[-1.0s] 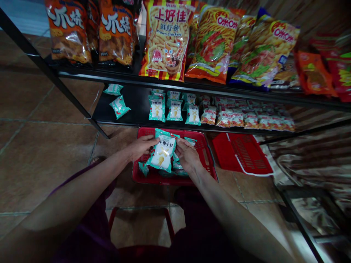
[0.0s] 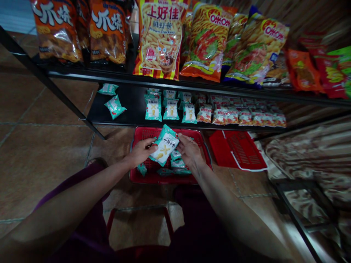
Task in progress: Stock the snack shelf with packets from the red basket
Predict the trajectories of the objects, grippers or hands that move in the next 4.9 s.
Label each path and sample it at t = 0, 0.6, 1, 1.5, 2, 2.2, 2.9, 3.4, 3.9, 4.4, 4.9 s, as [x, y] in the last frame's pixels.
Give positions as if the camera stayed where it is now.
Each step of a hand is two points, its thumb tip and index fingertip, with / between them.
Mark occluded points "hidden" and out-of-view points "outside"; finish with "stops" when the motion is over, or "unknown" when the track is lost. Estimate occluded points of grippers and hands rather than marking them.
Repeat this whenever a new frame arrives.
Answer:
teal and white snack packet: [165, 145] [158, 140] [152, 137] [155, 135] [155, 135] [155, 136] [154, 136] [149, 135] [149, 136] [145, 134] [148, 138]
left hand: [159, 147]/[161, 143] [154, 140]/[154, 141] [148, 136]/[150, 136] [152, 135]/[153, 135] [154, 139]/[151, 138] [155, 140]/[152, 138] [154, 141]/[151, 136] [146, 127]/[149, 131] [141, 125]/[148, 125] [135, 121]/[141, 121] [140, 124]/[146, 124]
right hand: [177, 134]/[180, 136] [172, 136]/[171, 138] [165, 141]/[166, 142] [163, 144]/[166, 142] [164, 142]/[167, 142] [164, 143]/[167, 141] [165, 144]/[163, 139] [162, 151]/[155, 145] [154, 159]/[148, 155] [164, 145]/[164, 146] [163, 146]/[165, 145]

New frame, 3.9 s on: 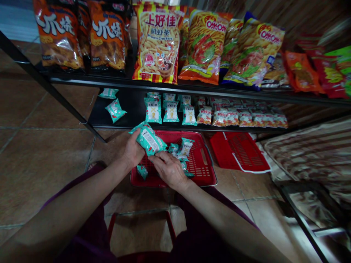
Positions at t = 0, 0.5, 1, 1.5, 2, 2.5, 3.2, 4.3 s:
teal and white snack packet: [149, 140] [145, 137] [148, 141] [147, 142] [156, 157] [162, 151] [155, 155] [166, 149]
left hand: [141, 128]/[148, 128] [135, 124]/[141, 124] [140, 128]/[146, 128] [142, 130]/[147, 129] [157, 141]/[163, 144] [160, 142]/[165, 144] [152, 136]/[151, 141] [162, 154]/[162, 146]
right hand: [154, 162]/[148, 159] [164, 148]/[164, 149] [163, 149]/[165, 148] [160, 154]/[161, 149] [168, 141]/[168, 143] [175, 139]/[177, 141] [167, 142]/[169, 143] [179, 136]/[180, 139]

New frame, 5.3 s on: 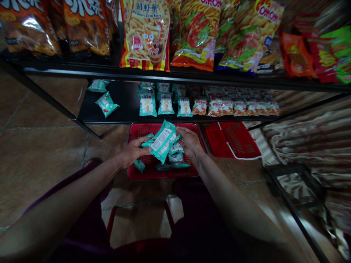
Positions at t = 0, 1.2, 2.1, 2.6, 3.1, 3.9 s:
teal and white snack packet: [163, 141] [158, 136] [157, 134] [155, 129] [152, 125] [151, 135]
left hand: [155, 150]/[155, 140] [153, 147]/[151, 139] [151, 146]/[151, 137] [149, 141]/[149, 132] [154, 145]/[152, 130] [135, 125]/[137, 126]
right hand: [175, 127]/[177, 129] [173, 128]/[175, 130] [170, 131]/[174, 129] [163, 138]/[162, 132] [155, 142]/[157, 131] [160, 140]/[160, 140]

